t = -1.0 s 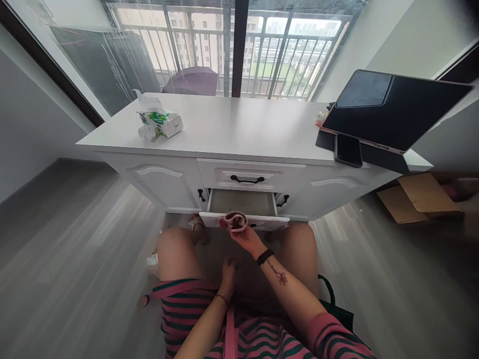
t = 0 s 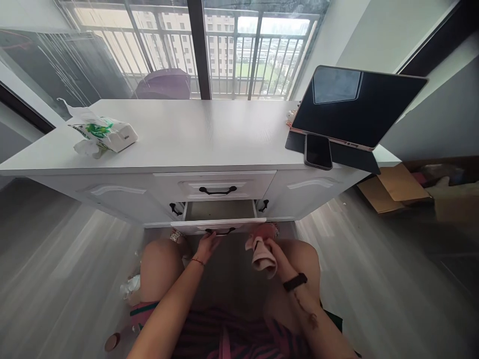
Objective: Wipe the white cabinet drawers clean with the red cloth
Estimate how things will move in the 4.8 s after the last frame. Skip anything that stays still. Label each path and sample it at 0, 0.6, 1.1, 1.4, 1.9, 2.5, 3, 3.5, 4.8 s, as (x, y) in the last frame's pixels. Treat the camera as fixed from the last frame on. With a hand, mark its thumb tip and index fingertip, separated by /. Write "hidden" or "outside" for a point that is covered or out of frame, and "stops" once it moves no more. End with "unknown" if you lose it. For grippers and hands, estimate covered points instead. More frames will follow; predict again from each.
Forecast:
red and white cloth: (262, 249) (241, 249) (237, 244) (236, 254) (233, 297) (227, 313) (217, 332) (220, 311) (208, 303)
white drawer with black handle: (220, 226) (220, 208) stops
left hand: (216, 233)/(213, 233) (217, 212)/(213, 213) (221, 208)/(224, 214) (231, 258)/(219, 240) (229, 312)/(224, 300) (215, 335)/(212, 325) (208, 330)/(209, 298) (225, 329)/(227, 313) unknown
right hand: (263, 241)/(264, 243) (242, 246)/(240, 238) (240, 243)/(238, 237) (243, 258)/(241, 253) (246, 288)/(227, 282) (234, 306)/(235, 279) (227, 309)/(226, 292) (223, 309)/(215, 290) (237, 291)/(235, 269)

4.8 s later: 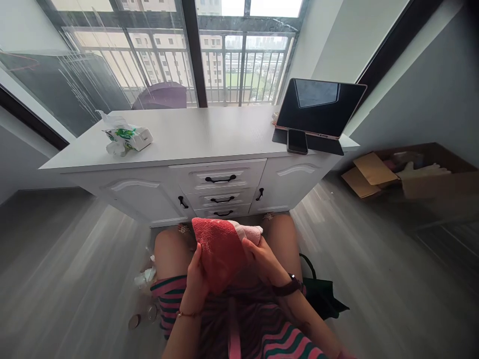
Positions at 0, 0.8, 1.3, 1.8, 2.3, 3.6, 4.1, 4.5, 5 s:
red and white cloth: (223, 250) (219, 252) (235, 248) (233, 240) (229, 240) (210, 239) (193, 239) (188, 249) (179, 265)
white drawer with black handle: (220, 177) (220, 177) (220, 177) (220, 177) (220, 177) (220, 177) (218, 177) (220, 183) (222, 206)
right hand: (243, 238)/(240, 229) (235, 241)/(235, 246) (244, 236)/(247, 241) (253, 227)/(252, 226) (252, 241)/(241, 231) (240, 232)/(236, 236) (228, 192)/(220, 184) (222, 193)/(218, 186) (225, 220)/(220, 212)

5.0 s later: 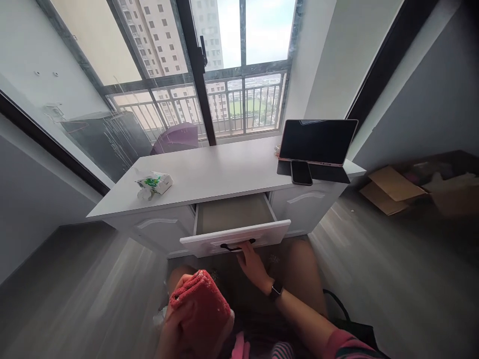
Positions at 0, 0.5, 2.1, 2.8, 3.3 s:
red and white cloth: (204, 313) (205, 238) hidden (247, 205) (245, 232)
white drawer with black handle: (237, 239) (242, 255) stops
left hand: (193, 298)/(194, 285) (204, 224)/(199, 215) unknown
right hand: (241, 256)/(236, 248) (245, 275)/(238, 267) (246, 279)/(235, 266) unknown

